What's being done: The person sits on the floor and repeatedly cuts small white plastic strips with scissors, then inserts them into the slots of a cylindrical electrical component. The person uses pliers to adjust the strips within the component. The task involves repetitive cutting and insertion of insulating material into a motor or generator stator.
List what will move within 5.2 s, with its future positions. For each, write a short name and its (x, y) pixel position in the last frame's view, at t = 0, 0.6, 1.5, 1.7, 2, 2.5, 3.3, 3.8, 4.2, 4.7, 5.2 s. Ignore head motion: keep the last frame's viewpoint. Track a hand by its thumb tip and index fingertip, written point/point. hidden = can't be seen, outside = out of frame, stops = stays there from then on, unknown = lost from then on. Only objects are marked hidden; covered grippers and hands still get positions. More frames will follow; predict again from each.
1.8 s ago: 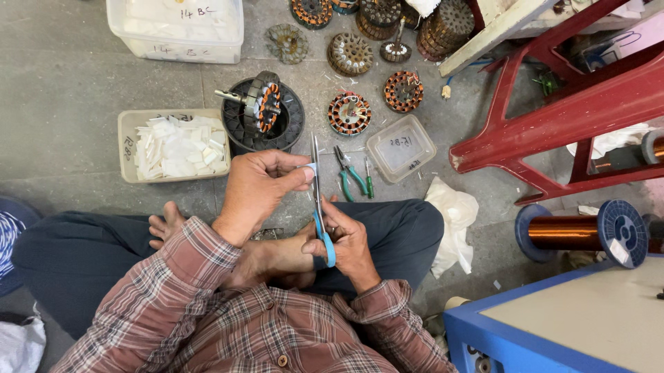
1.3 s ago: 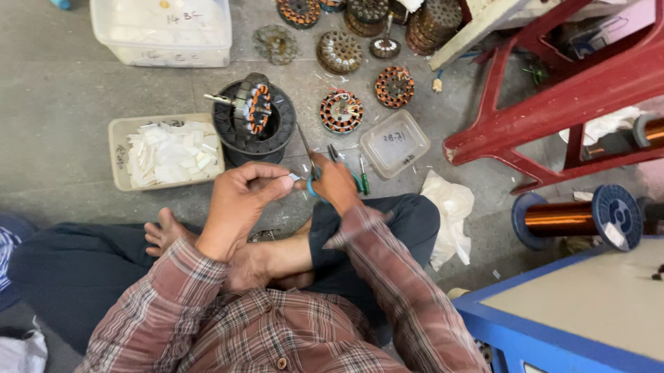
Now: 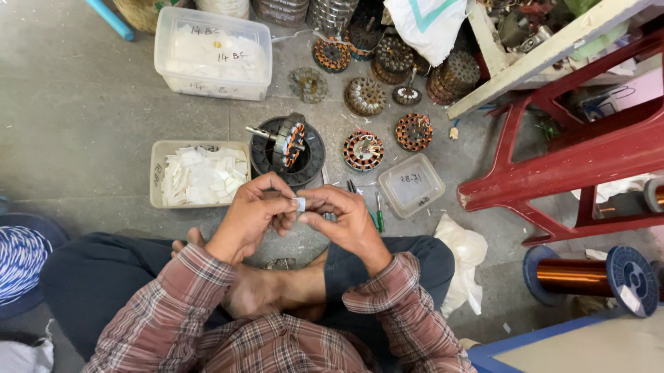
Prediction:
small white plastic strip: (300, 204) (291, 137) (293, 135) (291, 137) (291, 137) (289, 142) hidden hidden hidden hidden hidden
left hand: (293, 202)/(289, 199) (289, 153)/(285, 129) (288, 151)/(286, 123) (288, 154)/(289, 126) (289, 154)/(289, 128) (288, 157)/(282, 131) (272, 178)/(312, 106) (289, 184)/(305, 120) (232, 181)/(225, 166) (218, 188)/(213, 173) (204, 188)/(204, 168)
right hand: (306, 214)/(303, 196) (302, 135)/(301, 129) (305, 133)/(305, 127) (302, 132)/(301, 127) (302, 136)/(304, 133) (298, 142)/(300, 134) (326, 224)/(332, 214) (321, 222)/(328, 208) stops

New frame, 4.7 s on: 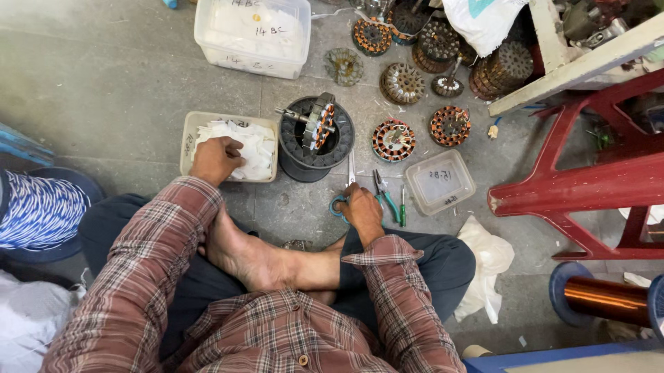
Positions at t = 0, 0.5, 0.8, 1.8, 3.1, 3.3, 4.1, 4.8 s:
blue-handled scissors: (351, 184) (351, 184) (351, 184) (353, 184) (372, 178) (349, 212) (367, 226) (364, 223)
small white plastic strip: hidden hidden hidden hidden (277, 148) (318, 168) (362, 189) (358, 190)
left hand: (242, 162)/(239, 147) (229, 161)/(231, 141) (230, 151)/(230, 141) (233, 145)/(230, 138) (275, 153)/(276, 142) (315, 172)/(317, 160) (358, 193)/(359, 184) (357, 193)/(358, 184)
right hand: (337, 206)/(348, 192) (337, 206)/(348, 193) (338, 205)/(348, 192) (345, 199)/(355, 187) (352, 212)/(363, 175) (336, 254)/(350, 200) (342, 267)/(364, 209) (339, 259)/(362, 209)

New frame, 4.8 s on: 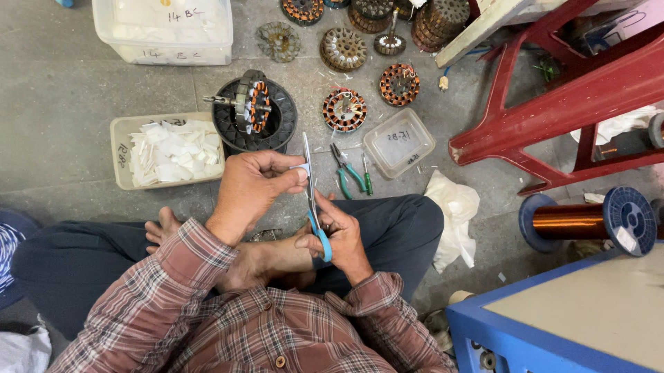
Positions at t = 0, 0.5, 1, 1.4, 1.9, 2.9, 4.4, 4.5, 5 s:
blue-handled scissors: (312, 202) (312, 155) (297, 158) stops
small white plastic strip: (303, 169) (286, 168) (282, 161) (278, 171) (255, 115) (245, 101) hidden hidden hidden
left hand: (301, 173)/(302, 163) (282, 171)/(281, 163) (275, 164)/(276, 158) (273, 170)/(273, 165) (246, 126)/(241, 117) (238, 114)/(230, 91) (241, 147)/(252, 56) (241, 149)/(265, 63) (260, 156)/(234, 71)
right hand: (299, 243)/(315, 188) (303, 182)/(309, 148) (299, 167)/(296, 157) (282, 169)/(286, 167) (267, 123)/(267, 109) (261, 103)/(261, 87) (310, 164)/(314, 159) (312, 181)/(317, 175) (308, 190)/(318, 173)

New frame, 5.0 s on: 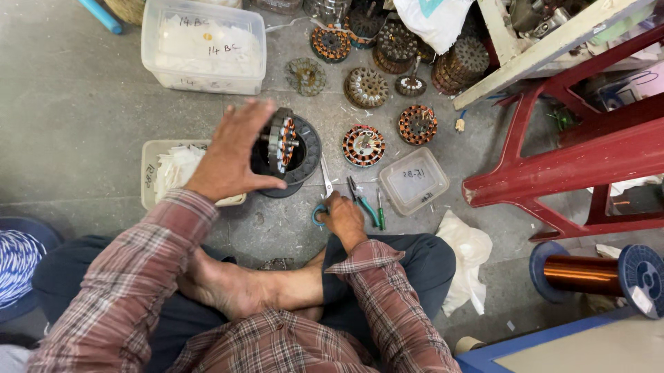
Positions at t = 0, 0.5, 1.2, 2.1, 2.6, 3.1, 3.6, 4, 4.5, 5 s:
blue-handled scissors: (329, 193) (329, 193) (329, 193) (327, 200) (328, 202) (352, 239) (342, 255) (339, 252) (335, 247) (334, 197)
small white plastic strip: hidden hidden hidden hidden (244, 175) (305, 200) (323, 203) (324, 205) (321, 204) (310, 203)
left hand: (283, 187)/(269, 108) (216, 179)/(212, 169) (206, 171)/(199, 169) (201, 168)/(199, 166) (235, 175)/(233, 169) (306, 209)/(306, 195) (319, 209)/(321, 198) (323, 211)/(324, 200) (321, 211)/(322, 200) (309, 206)/(307, 197)
right hand: (318, 218)/(329, 201) (319, 216)/(332, 198) (318, 215)/(330, 198) (320, 214)/(330, 197) (328, 199)/(333, 185) (332, 267)/(331, 215) (325, 287)/(327, 230) (320, 284)/(328, 231) (316, 281)/(328, 231) (322, 217)/(332, 189)

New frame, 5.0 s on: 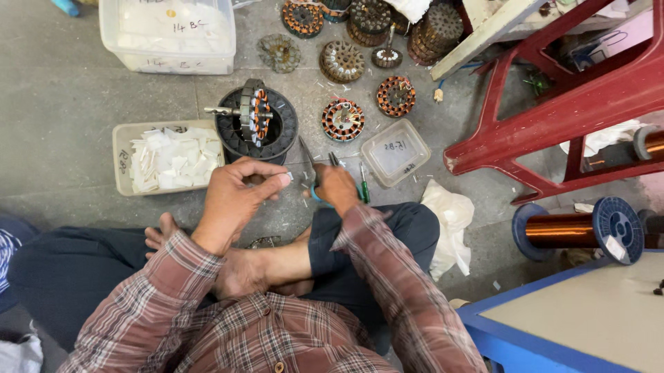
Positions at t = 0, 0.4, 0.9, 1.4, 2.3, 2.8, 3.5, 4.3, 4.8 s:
blue-handled scissors: (313, 171) (311, 165) (289, 169) (289, 169) (289, 169) (289, 169) (289, 169) (289, 169) (315, 174)
copper-wound stator with shaft: (254, 112) (254, 112) (254, 112) (254, 112) (248, 115) (247, 114) (236, 109) (250, 121) (250, 121)
small white plastic strip: (287, 177) (280, 165) (279, 178) (266, 153) (253, 120) (254, 117) (247, 116) hidden hidden
left hand: (285, 180)/(284, 172) (273, 169)/(273, 162) (271, 178)/(273, 173) (258, 153)/(260, 147) (250, 137)/(244, 115) (250, 134)/(247, 109) (244, 139)/(240, 113) (206, 179)/(201, 166) (201, 161)/(194, 158)
right hand: (306, 196)/(314, 167) (316, 195)/(310, 162) (286, 177)/(287, 173) (272, 160)/(270, 147) (262, 114)/(265, 108) (267, 118)/(267, 112) (253, 119)/(253, 110) (319, 193)/(328, 187) (316, 194)/(324, 182)

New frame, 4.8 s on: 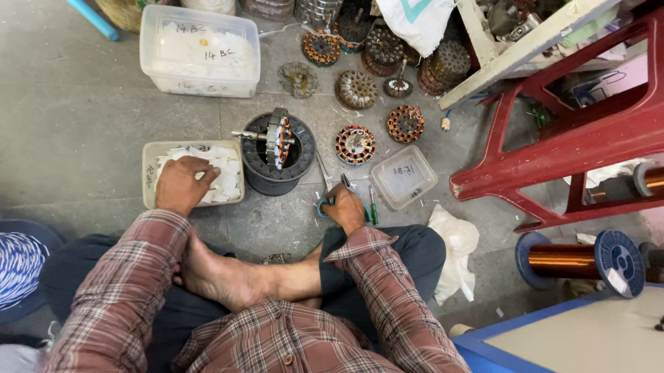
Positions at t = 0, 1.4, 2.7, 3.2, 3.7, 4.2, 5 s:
small white plastic strip: hidden (272, 176) hidden hidden hidden (332, 261) (335, 294)
left hand: (219, 170)/(212, 167) (263, 183)/(265, 165) (396, 277)/(399, 262) (418, 276)/(423, 258) outside/(364, 353) (317, 275)/(312, 260) (323, 311)/(317, 296)
right hand: (324, 206)/(332, 195) (309, 192)/(310, 177) outside unknown

